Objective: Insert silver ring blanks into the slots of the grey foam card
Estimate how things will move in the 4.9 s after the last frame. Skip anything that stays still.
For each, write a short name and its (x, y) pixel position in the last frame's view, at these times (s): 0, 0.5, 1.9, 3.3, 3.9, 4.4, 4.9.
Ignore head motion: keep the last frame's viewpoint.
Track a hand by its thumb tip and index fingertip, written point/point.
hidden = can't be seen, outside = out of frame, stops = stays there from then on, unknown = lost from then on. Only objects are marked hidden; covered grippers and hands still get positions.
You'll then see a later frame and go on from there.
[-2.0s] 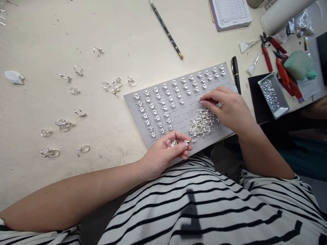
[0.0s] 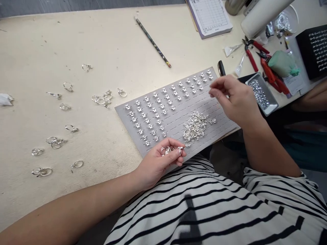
silver star ring blank: hidden (207, 104) (208, 84) stops
silver star ring blank: hidden hidden hidden (207, 112) (214, 82) stops
right hand: (210, 92)/(207, 90) (205, 102)/(206, 104) (208, 85)/(208, 85) (208, 112)/(211, 113) (215, 82)/(212, 84) (215, 81)/(218, 81) (209, 108)/(208, 109)

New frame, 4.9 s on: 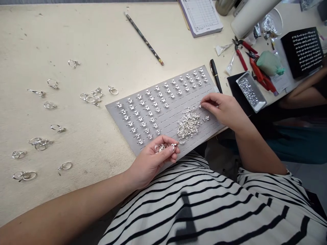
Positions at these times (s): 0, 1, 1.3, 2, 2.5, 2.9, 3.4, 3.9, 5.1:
silver star ring blank: (200, 106) (208, 87) (192, 94) (174, 101) stops
silver star ring blank: hidden hidden hidden hidden (196, 107) (187, 101) (182, 97) stops
silver star ring blank: hidden hidden hidden hidden hidden hidden hidden (184, 112) (190, 96)
right hand: (202, 105)/(201, 107) (209, 87)/(207, 83) (193, 94)/(191, 93) (175, 102)/(177, 99) (197, 105)/(198, 107) (191, 101)/(188, 104) (183, 96)/(181, 97) (185, 112)/(186, 112) (193, 95)/(189, 98)

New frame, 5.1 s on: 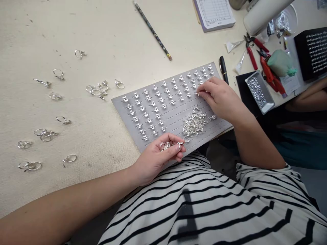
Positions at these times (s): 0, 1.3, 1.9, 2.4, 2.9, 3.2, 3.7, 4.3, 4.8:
silver star ring blank: hidden (202, 100) (204, 86) (202, 84) (203, 88) stops
silver star ring blank: hidden hidden hidden hidden hidden hidden hidden (193, 108) (200, 99)
right hand: (200, 93)/(195, 96) (204, 101)/(204, 102) (205, 86)/(203, 90) (201, 85)/(204, 89) (195, 108)/(195, 109) (203, 102)/(200, 105) (207, 110)/(202, 111) (199, 108)/(192, 109) (203, 100)/(201, 102)

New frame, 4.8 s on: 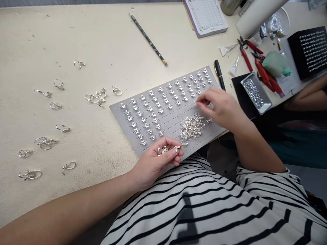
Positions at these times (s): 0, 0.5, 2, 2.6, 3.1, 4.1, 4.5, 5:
bunch of silver rings: (165, 150) (165, 150) (165, 149) (165, 150) (165, 150) (165, 149) (168, 152) (150, 138)
silver star ring blank: (197, 103) (207, 92) (199, 115) (210, 98) (209, 103) (212, 87) (216, 77) (216, 77)
left hand: (180, 149)/(180, 148) (180, 148)/(180, 148) (179, 148)/(179, 148) (180, 148)/(179, 148) (180, 148)/(180, 148) (180, 148)/(179, 148) (183, 153)/(181, 153) (167, 135)/(165, 138)
right hand: (200, 103)/(198, 105) (209, 90)/(206, 93) (200, 117)/(200, 120) (211, 98)/(211, 102) (215, 99)/(207, 101) (213, 86)/(212, 87) (223, 87)/(220, 86) (194, 140)/(204, 106)

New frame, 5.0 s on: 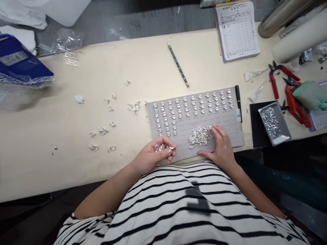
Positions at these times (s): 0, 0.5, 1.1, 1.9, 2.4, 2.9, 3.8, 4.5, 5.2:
bunch of silver rings: (162, 148) (175, 138) (168, 138) (170, 138) (172, 145) (172, 142) (173, 145) (177, 146) (176, 145)
silver star ring blank: (173, 148) (190, 138) (185, 137) (183, 141) (182, 121) stops
silver star ring blank: hidden hidden hidden hidden hidden (174, 136) (190, 121) stops
left hand: (174, 150)/(173, 149) (191, 140)/(186, 137) (183, 137)/(183, 136) (184, 137)/(181, 140) (174, 127)/(186, 138) (170, 125)/(184, 131) (177, 133)/(184, 137) (186, 144)/(177, 158) (178, 135)/(182, 149)
right hand: (197, 152)/(213, 128) (194, 150)/(196, 136) (190, 139)/(187, 135) (187, 144)/(181, 142) (182, 122)/(182, 123) (180, 137)/(176, 134) (191, 122)/(190, 123) (185, 143)/(176, 142) (187, 141)/(184, 138)

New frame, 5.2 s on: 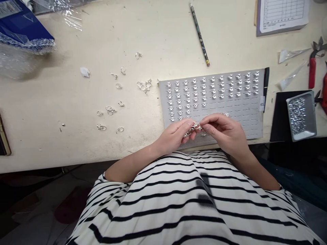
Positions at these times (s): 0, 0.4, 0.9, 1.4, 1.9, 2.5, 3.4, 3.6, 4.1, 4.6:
bunch of silver rings: (191, 130) (188, 125) (181, 127) (181, 132) (180, 134) (174, 133) (168, 138) (169, 138) (166, 137) (164, 137)
silver star ring blank: (198, 127) (202, 121) (196, 110) stops
silver star ring blank: hidden hidden hidden (188, 124) (197, 116) (195, 117) (195, 117) (195, 117) (195, 117) hidden
silver star ring blank: hidden hidden hidden hidden (185, 127) (190, 132) (187, 126) hidden hidden hidden
silver star ring blank: hidden hidden hidden hidden hidden hidden (178, 133) (179, 131) (181, 134) (182, 124)
left hand: (195, 120)/(197, 135) (191, 117)/(196, 131) (184, 114)/(190, 127) (190, 119)/(188, 137) (186, 127)/(193, 131) (191, 132)/(187, 136) (171, 130)/(181, 120) (173, 130)/(182, 120) (180, 135)/(180, 134) (165, 129)/(173, 123)
right hand: (203, 127)/(200, 124) (205, 125)/(203, 122) (197, 113)/(196, 113) (194, 129)/(186, 125) (200, 116)/(198, 116) (194, 135)/(188, 133) (190, 129)/(183, 124) (183, 133)/(178, 131) (181, 137)/(177, 133) (185, 126)/(183, 127)

